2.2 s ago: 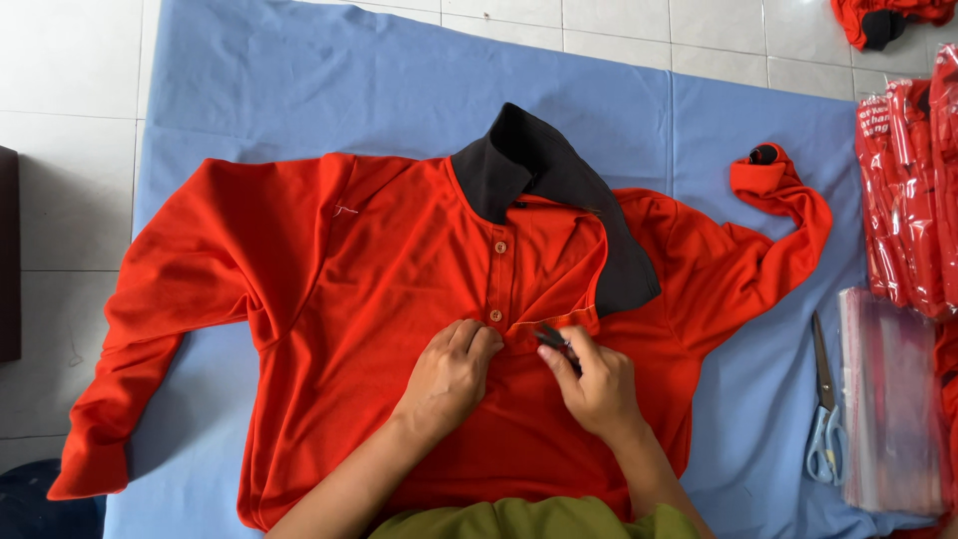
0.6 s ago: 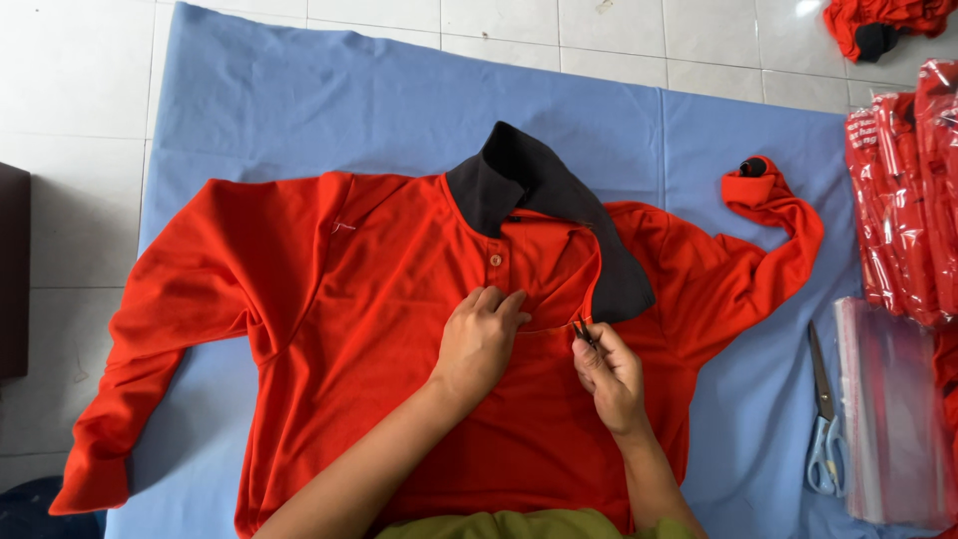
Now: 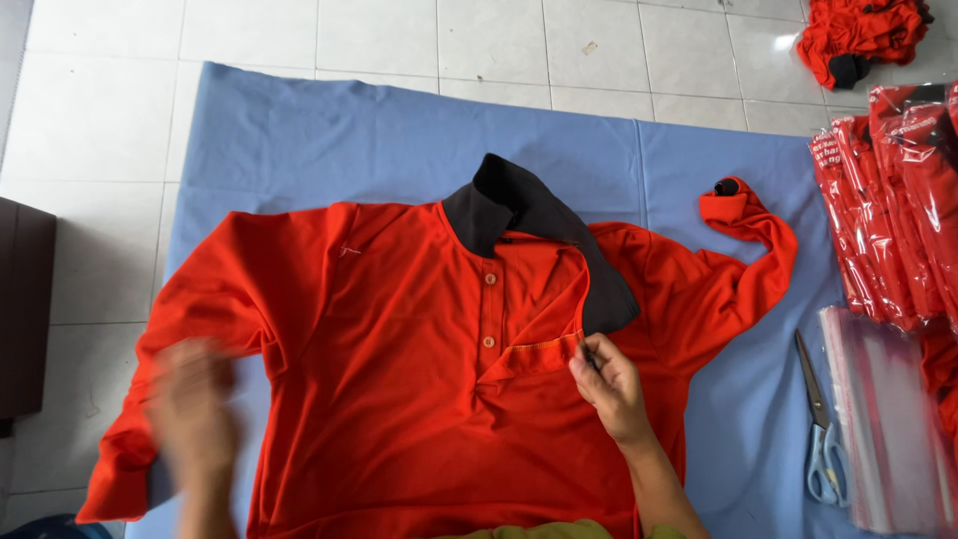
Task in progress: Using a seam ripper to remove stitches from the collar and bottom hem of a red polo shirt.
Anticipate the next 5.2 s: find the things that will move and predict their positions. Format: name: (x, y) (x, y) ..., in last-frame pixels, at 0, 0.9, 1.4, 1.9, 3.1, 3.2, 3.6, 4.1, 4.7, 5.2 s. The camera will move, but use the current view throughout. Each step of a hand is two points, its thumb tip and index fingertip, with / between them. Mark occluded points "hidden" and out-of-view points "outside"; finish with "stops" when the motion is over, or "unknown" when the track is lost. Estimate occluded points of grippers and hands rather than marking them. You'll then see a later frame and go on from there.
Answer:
red polo shirt with black collar: (476, 377) (488, 361) (510, 348) (504, 348) (498, 349) (500, 349) stops
small black thread snips: (587, 355) (635, 236) (626, 239) (641, 227) (632, 228) stops
left hand: (212, 379)/(218, 366) (522, 284)/(523, 261) (569, 242)/(574, 218) (555, 223)/(560, 233) (543, 229)/(540, 232) (558, 232)/(552, 231) (557, 223)/(554, 230) (577, 218)/(573, 229) (529, 199)/(530, 211) (492, 184)/(490, 197)
right hand: (574, 367)/(580, 377) (597, 236)/(608, 223) (581, 260)/(599, 235) (600, 233)/(608, 229) (598, 234)/(605, 228) (597, 233)/(605, 228) (597, 233)/(604, 228) (581, 227)/(595, 226) (604, 217)/(610, 240) (603, 223)/(608, 238)

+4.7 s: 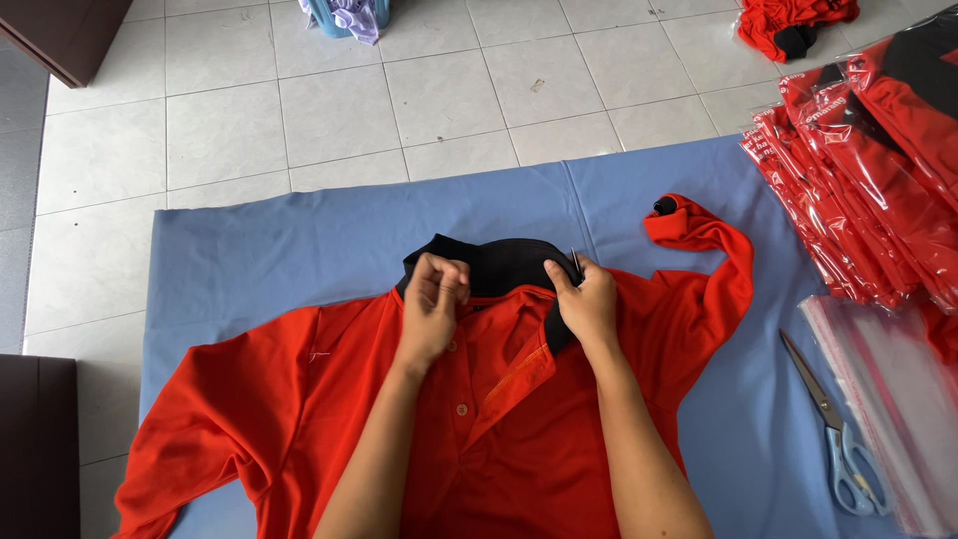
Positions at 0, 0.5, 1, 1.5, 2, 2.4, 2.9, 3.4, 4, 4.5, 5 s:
red polo shirt with black collar: (472, 427) (473, 425) (471, 427) (466, 435) (462, 437) (462, 437) (459, 440) (453, 458) (448, 447) stops
small black thread snips: (578, 266) (575, 269) (568, 268) (560, 267) (525, 290) (527, 284) (524, 285) (482, 380) (488, 374) (481, 407) (470, 415)
left hand: (456, 275)/(460, 286) (418, 269)/(423, 279) (393, 338)/(332, 307) (358, 340)/(364, 346) (457, 336)/(451, 332) (185, 390)/(182, 399) outside (442, 425)/(449, 400) (447, 421)/(448, 412) (449, 406)/(446, 407) (448, 407)/(441, 408)
right hand: (546, 267)/(558, 287) (548, 272)/(558, 284) (538, 278)/(553, 284) (535, 274)/(550, 265) (499, 304)/(505, 293) (499, 299)/(511, 297) (496, 301)/(506, 293) (466, 396)/(462, 379) (475, 393)/(467, 378) (473, 425)/(470, 404) (465, 434)/(463, 420)

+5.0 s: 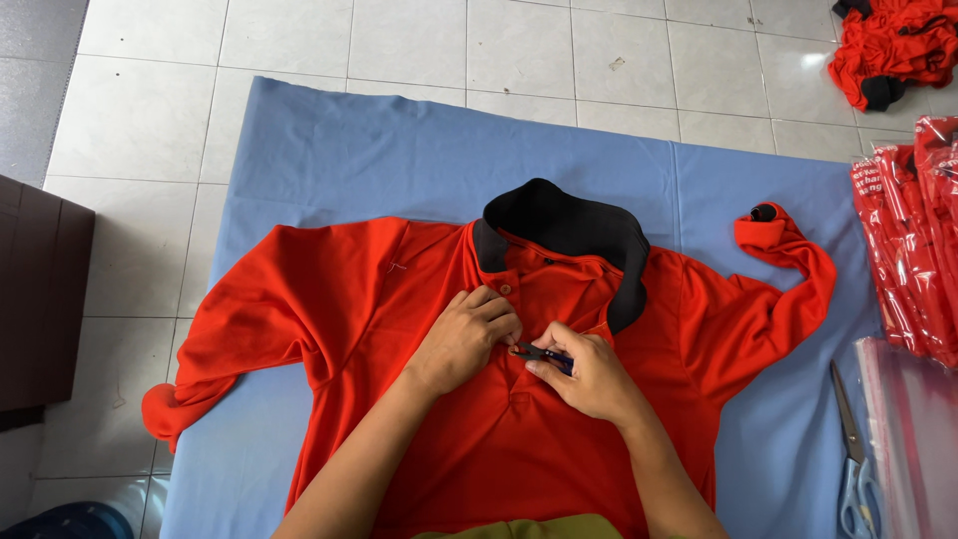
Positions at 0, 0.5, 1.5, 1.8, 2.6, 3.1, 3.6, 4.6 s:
small black thread snips: (542, 356) (544, 358) (537, 356) (562, 324) (524, 299) (521, 294) (553, 284) (526, 296)
left hand: (522, 344)/(511, 344) (520, 341)/(511, 343) (513, 332)/(510, 346) (477, 283)/(484, 290) (480, 286)/(487, 295) (487, 296)/(492, 305) (515, 291)/(512, 282) (503, 287)/(503, 290)
right hand: (533, 373)/(534, 359) (533, 375)/(534, 361) (532, 370)/(539, 368) (543, 337)/(547, 324) (518, 312)/(523, 299) (518, 307)/(522, 299) (542, 289)/(546, 280) (523, 306)/(526, 301)

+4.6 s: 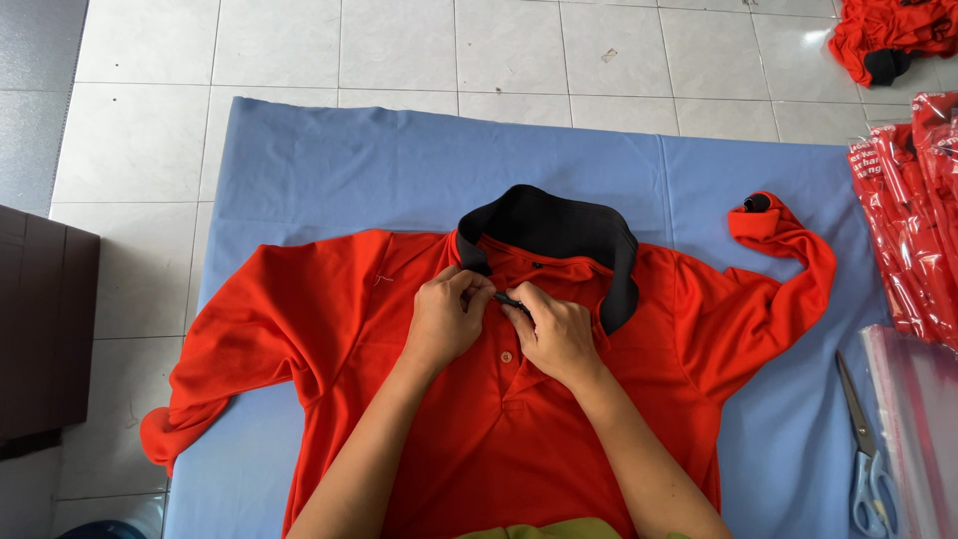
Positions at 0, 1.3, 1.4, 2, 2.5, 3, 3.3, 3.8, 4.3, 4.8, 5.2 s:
small black thread snips: (512, 304) (544, 276) (543, 277) (552, 276) (532, 246) (507, 265) (516, 253) (509, 260) (490, 268) (493, 275) (492, 275)
loose white thread: (383, 279) hidden hidden (27, 356) hidden hidden hidden hidden hidden hidden hidden
left hand: (489, 296)/(489, 299) (385, 293)/(378, 282) (381, 286)/(375, 280) (59, 355)/outside (486, 275)/(505, 236) (470, 281)/(463, 252) (461, 272)/(465, 258) (467, 275)/(471, 259) (466, 274)/(468, 251) (472, 280)/(471, 256) (472, 280)/(471, 256)
right hand: (509, 315)/(513, 309) (547, 295)/(546, 284) (545, 294)/(546, 282) (551, 289)/(548, 279) (493, 266)/(498, 260) (466, 277)/(472, 267) (484, 263)/(487, 268) (477, 268)/(477, 270) (490, 276)/(480, 276) (474, 283)/(473, 290) (477, 282)/(477, 293)

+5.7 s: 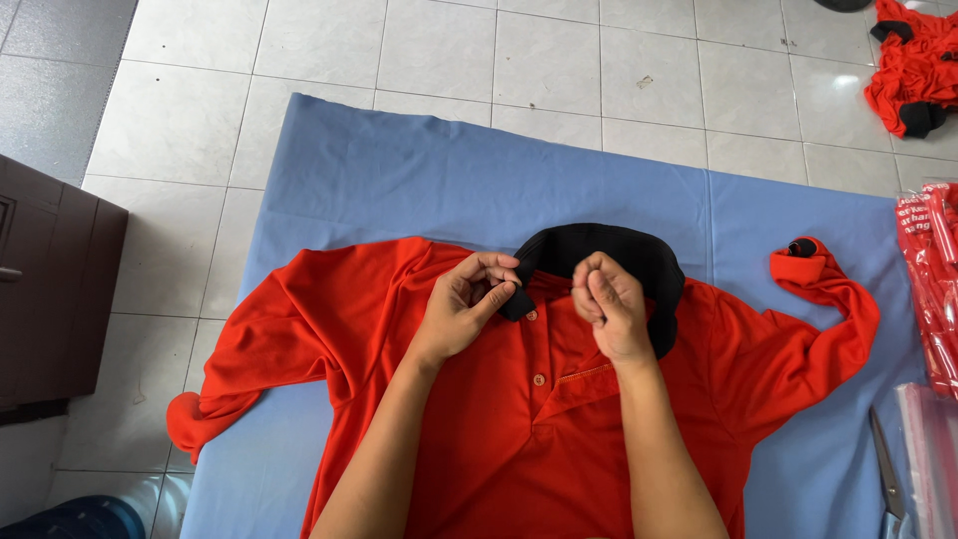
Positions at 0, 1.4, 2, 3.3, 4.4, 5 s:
small black thread snips: hidden (501, 330) (504, 328) (523, 365) (480, 355) (507, 350)
left hand: (519, 294)/(520, 273) (468, 327)/(450, 287) (455, 332)/(453, 333) (462, 357)/(460, 351) (463, 358)/(453, 369) (335, 336)/(345, 334)
right hand: (586, 282)/(575, 298) (479, 344)/(480, 281) (487, 330)/(471, 312) (504, 372)/(496, 366) (481, 372)/(492, 365) (497, 362)/(502, 358)

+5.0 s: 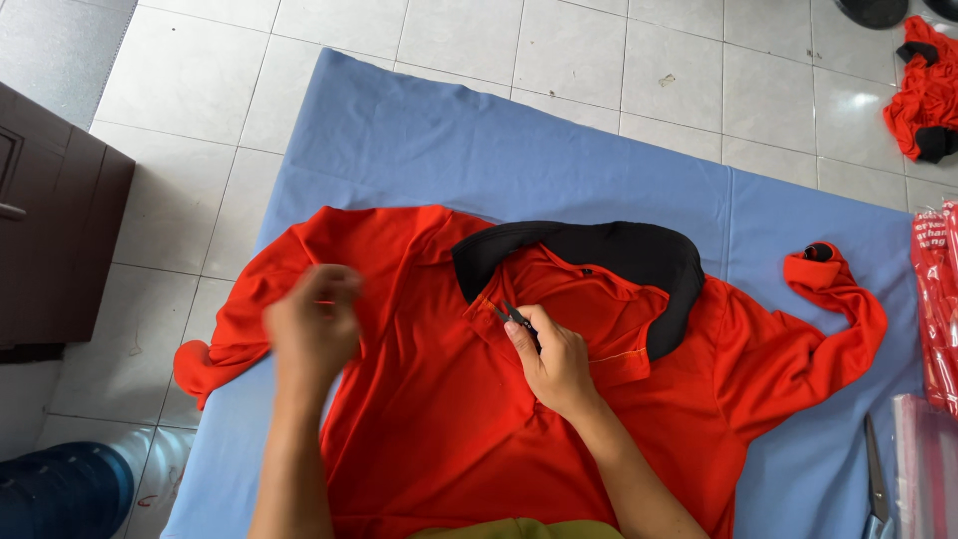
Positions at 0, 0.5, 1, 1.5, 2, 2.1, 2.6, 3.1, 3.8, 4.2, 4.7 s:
small black thread snips: (521, 323) (505, 322) (500, 330) (502, 329) (503, 330) (506, 328) (501, 327) (495, 329) (560, 374) (585, 397) (579, 404)
right hand: (510, 334)/(514, 331) (500, 337)/(509, 331) (493, 344)/(503, 332) (490, 341)/(500, 328) (492, 344)/(506, 331) (495, 343)/(508, 330) (490, 340)/(502, 327) (488, 340)/(496, 333) (549, 384)/(555, 369) (567, 400)/(573, 377) (566, 403)/(569, 378)

